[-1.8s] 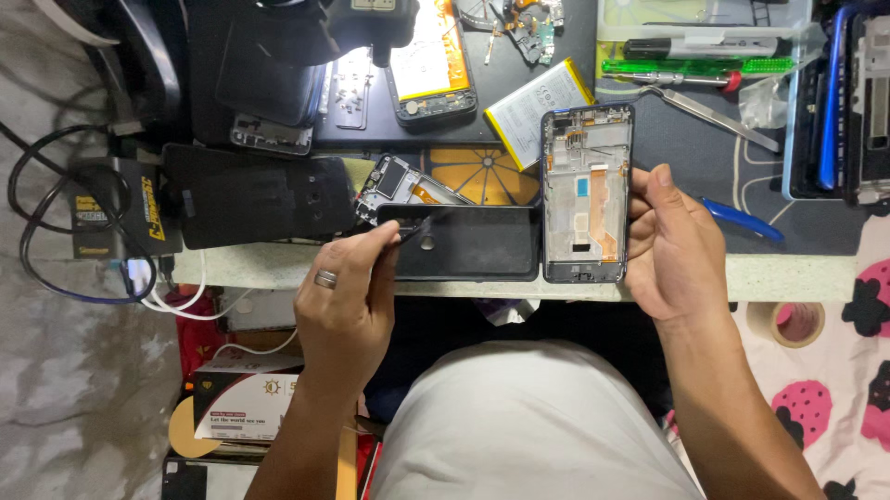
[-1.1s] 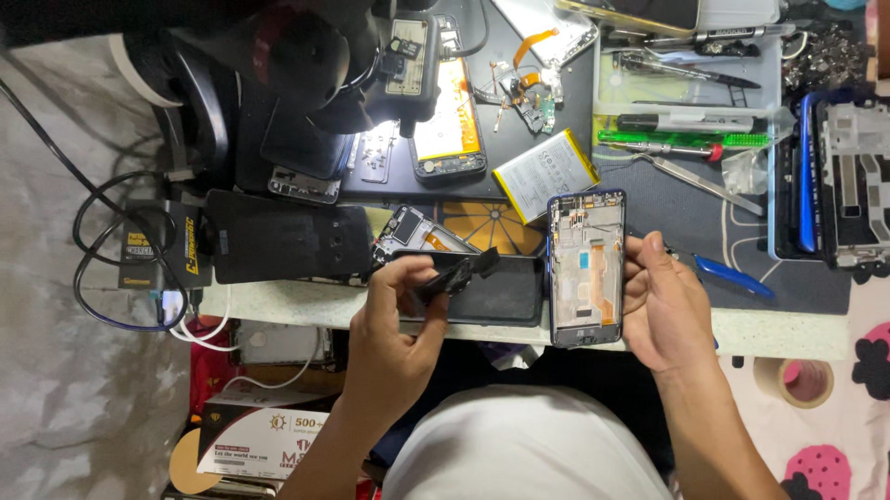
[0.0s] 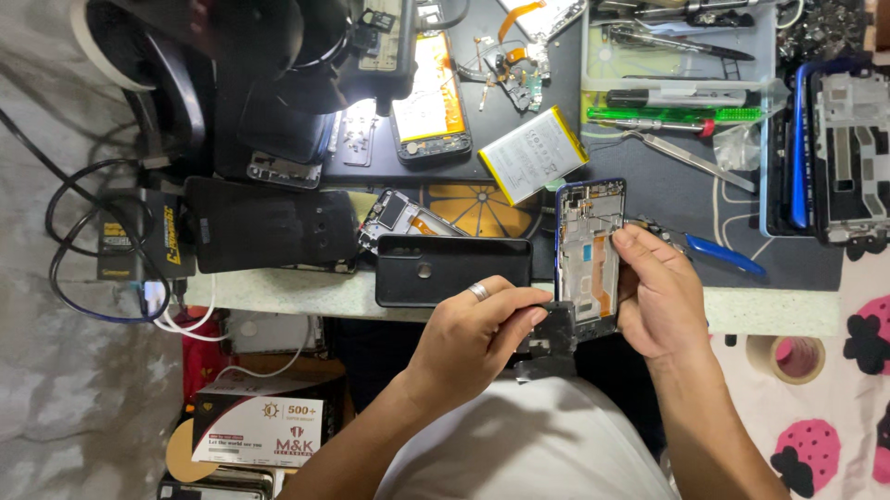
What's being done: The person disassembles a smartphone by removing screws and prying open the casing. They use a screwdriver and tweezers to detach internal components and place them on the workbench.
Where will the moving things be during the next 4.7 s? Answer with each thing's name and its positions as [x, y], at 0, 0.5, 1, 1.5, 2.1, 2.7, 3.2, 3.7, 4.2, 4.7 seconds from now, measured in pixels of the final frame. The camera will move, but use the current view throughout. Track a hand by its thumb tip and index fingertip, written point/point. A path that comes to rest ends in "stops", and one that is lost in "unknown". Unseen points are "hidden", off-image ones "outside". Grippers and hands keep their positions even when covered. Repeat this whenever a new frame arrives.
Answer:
blue-edged phone frame: [590, 257] [592, 248] [562, 249] [615, 253] [597, 278] [517, 277] [434, 283] [504, 340] [471, 366] [341, 223]
black phone back cover: [453, 269] [453, 269] [453, 269] [453, 269] [453, 284] [292, 265] [270, 263] [410, 342] [455, 398] [273, 258]
small black motherboard cover: [551, 337] [575, 322] [569, 308] [420, 277] [436, 285] [276, 295] [249, 301] [378, 352] [422, 401] [243, 290]
open phone with orange ribbon cable: [410, 219] [410, 219] [410, 219] [410, 219] [410, 219] [410, 219] [410, 219] [410, 219] [410, 219] [435, 247]
left hand: [541, 314]/[544, 297] [553, 316]/[562, 286] [557, 303]/[552, 271] [414, 276]/[410, 247] [437, 328]/[432, 284] [316, 315]/[262, 283] [303, 315]/[248, 281] [392, 385]/[379, 343] [404, 429]/[413, 397] [275, 308]/[246, 271]
right hand: [625, 234]/[603, 232] [620, 232]/[602, 233] [607, 251]/[584, 232] [654, 240]/[640, 226] [618, 265]/[609, 240] [535, 266]/[522, 235] [448, 259]/[437, 227] [451, 298]/[424, 282] [472, 338]/[453, 342] [461, 294]/[474, 234]

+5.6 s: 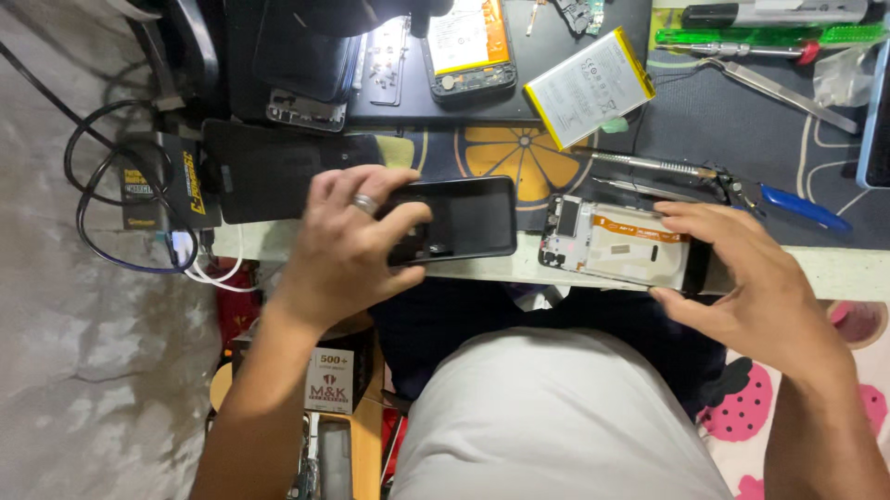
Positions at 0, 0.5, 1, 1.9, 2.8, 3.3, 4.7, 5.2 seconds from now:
blue-edged phone frame: hidden hidden hidden [472, 171] [532, 188] stops
black phone back cover: [442, 221] [473, 203] [436, 237] [474, 206] [472, 197] [446, 198] stops
small black motherboard cover: [420, 236] [443, 222] [391, 245] [450, 220] [426, 214] [413, 211] stops
red-capped precision screwdriver: [748, 50] [748, 50] [748, 50] [748, 50] [748, 50] [748, 50] [838, 60] [826, 260]
left hand: [418, 268]/[419, 217] [440, 252]/[442, 201] [392, 268]/[395, 222] [448, 249]/[451, 199] [486, 243]/[482, 177] [542, 263]/[554, 231] [576, 261]/[589, 250] [592, 267]/[601, 252]
right hand: [655, 294]/[666, 218] [660, 285]/[670, 219] [663, 284]/[677, 219] [656, 286]/[661, 219] [647, 270]/[668, 219] [691, 246]/[718, 216] [864, 125]/[861, 115] [834, 254]/[859, 243]

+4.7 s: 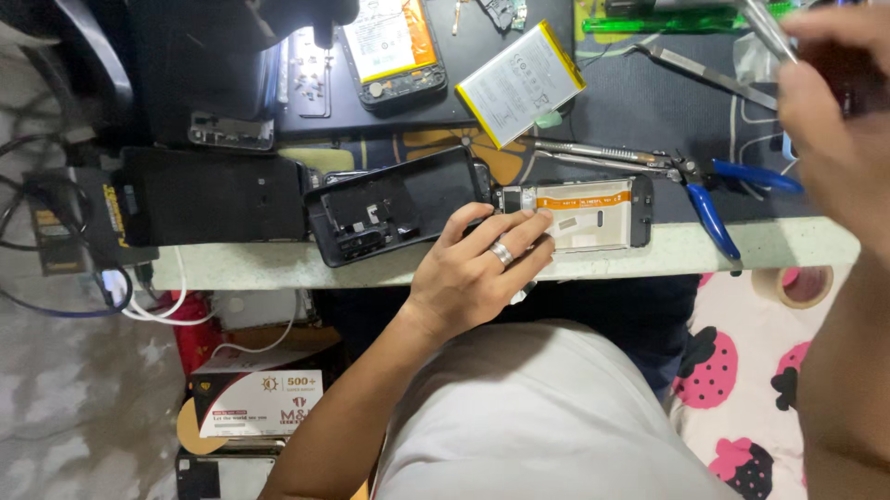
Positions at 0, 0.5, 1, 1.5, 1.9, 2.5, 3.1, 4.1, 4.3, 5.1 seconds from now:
red-capped precision screwdriver: [765, 28] [774, 230] [723, 207] [710, 213] [705, 204] [679, 216] [698, 203] [691, 200] [693, 204] [705, 197]
left hand: [530, 260]/[542, 246] [547, 263]/[554, 247] [544, 264]/[556, 252] [543, 264]/[556, 253] [542, 266]/[556, 253] [566, 284]/[581, 259] [579, 307]/[603, 280] [588, 299]/[609, 271] [591, 271]/[596, 243] [579, 267]/[591, 242]
right hand: [794, 92]/[790, 82] [777, 225]/[799, 212] [704, 217]/[791, 154] [693, 221]/[744, 160] [687, 216]/[731, 165] [675, 229]/[697, 197] [674, 216]/[691, 193] [667, 219]/[695, 180] [669, 227]/[687, 185] [679, 218]/[711, 167]

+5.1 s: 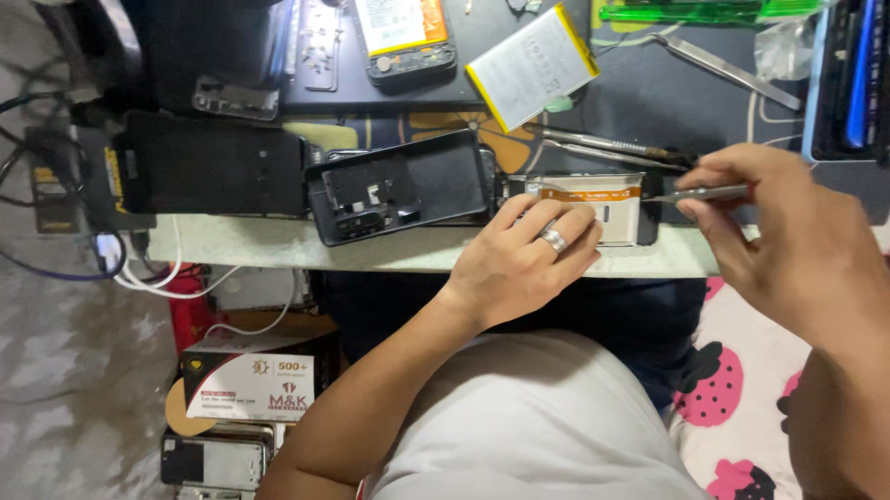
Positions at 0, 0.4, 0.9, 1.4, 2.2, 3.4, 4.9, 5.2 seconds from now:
blue-edged phone frame: [487, 178] [487, 178] [487, 178] [487, 178] [487, 178] hidden [410, 158] [418, 159]
black phone back cover: [396, 187] [396, 187] [396, 187] [396, 187] [396, 187] [396, 187] [399, 205] [397, 206]
red-capped precision screwdriver: [712, 193] [746, 204] [755, 205] [740, 184] [707, 173] [717, 172] [727, 179] [722, 179]
yellow-edged silver battery: [533, 68] [533, 68] [533, 68] [533, 68] [533, 68] [532, 63] [538, 28] [538, 28]
left hand: [581, 257]/[594, 232] [594, 258]/[592, 228] [583, 241]/[579, 233] [574, 247]/[581, 238] [569, 248]/[585, 232] [493, 147]/[487, 155] [449, 185]/[442, 184] [449, 186]/[449, 182]
right hand: [684, 212]/[720, 159] [705, 213]/[777, 164] [716, 215]/[800, 184] [706, 186]/[779, 150] [680, 176]/[711, 146] [674, 171]/[727, 149] [688, 183]/[718, 170] [682, 180]/[702, 169]

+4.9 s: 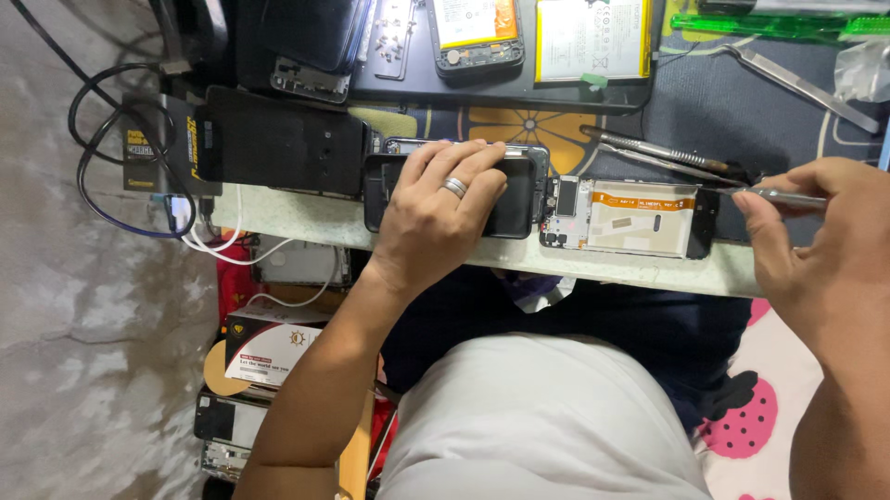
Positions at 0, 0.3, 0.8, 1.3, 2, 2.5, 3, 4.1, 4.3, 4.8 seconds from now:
metal craft knife with ribbed grip: [659, 150] [659, 150] [659, 150] [659, 150] [659, 150] [659, 150] [659, 150] [659, 150] [682, 138] [675, 149]
left hand: [499, 180]/[492, 178] [499, 181]/[500, 177] [503, 127]/[495, 128] [441, 90]/[434, 94] [447, 73]/[438, 76] [435, 17]/[424, 17] outside [620, 168]/[615, 164] [632, 150]/[622, 157] [631, 160]/[635, 147]
right hand: [743, 200]/[777, 188] [736, 196]/[760, 185] [746, 199]/[775, 185] [748, 200]/[772, 195] [748, 199]/[780, 194] [745, 194]/[776, 196] [742, 194]/[791, 176] [754, 200]/[816, 179] [756, 199]/[815, 177] [760, 196]/[823, 175]

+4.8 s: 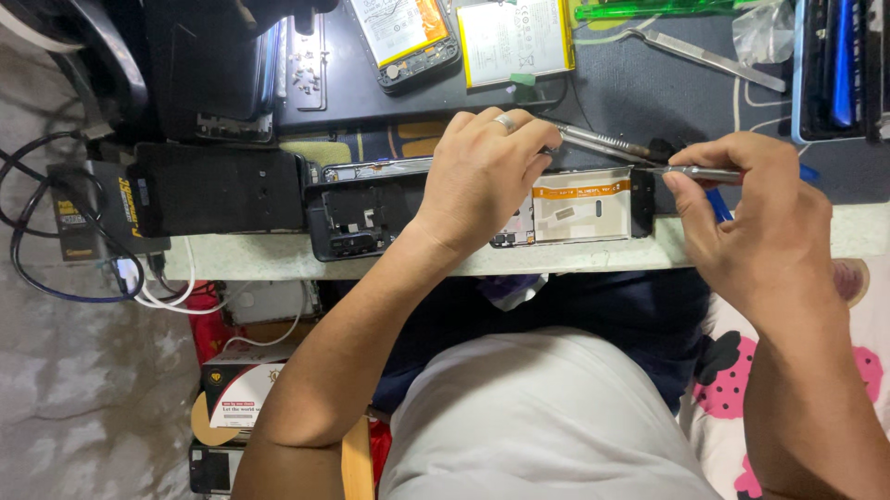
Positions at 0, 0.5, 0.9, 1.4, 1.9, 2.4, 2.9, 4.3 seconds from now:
blue-edged phone frame: [378, 169] [378, 169] [378, 169] [378, 169] [378, 166] [377, 162] [307, 195] [310, 200]
black phone back cover: [384, 215] [384, 215] [384, 215] [384, 215] [387, 202] [379, 193] [233, 211] [216, 214]
open phone with orange ribbon cable: [573, 206] [573, 206] [573, 206] [573, 206] [573, 206] [573, 206] [573, 206] [499, 226]
red-capped precision screwdriver: [702, 172] [716, 168] [686, 167] [676, 168] [697, 161] [698, 165] [699, 171] [607, 180]
left hand: [548, 157]/[550, 143] [558, 205]/[568, 183] [576, 269]/[596, 234] [472, 252]/[477, 207] [418, 237]/[418, 176] [412, 228]/[416, 160] [257, 248]/[261, 186] [453, 259]/[443, 216]
right hand: [668, 177]/[716, 150] [673, 169]/[728, 138] [662, 180]/[691, 143] [651, 177]/[662, 162] [682, 174]/[683, 174] [680, 176]/[683, 176] [683, 184]/[686, 184] [582, 190]/[612, 152]

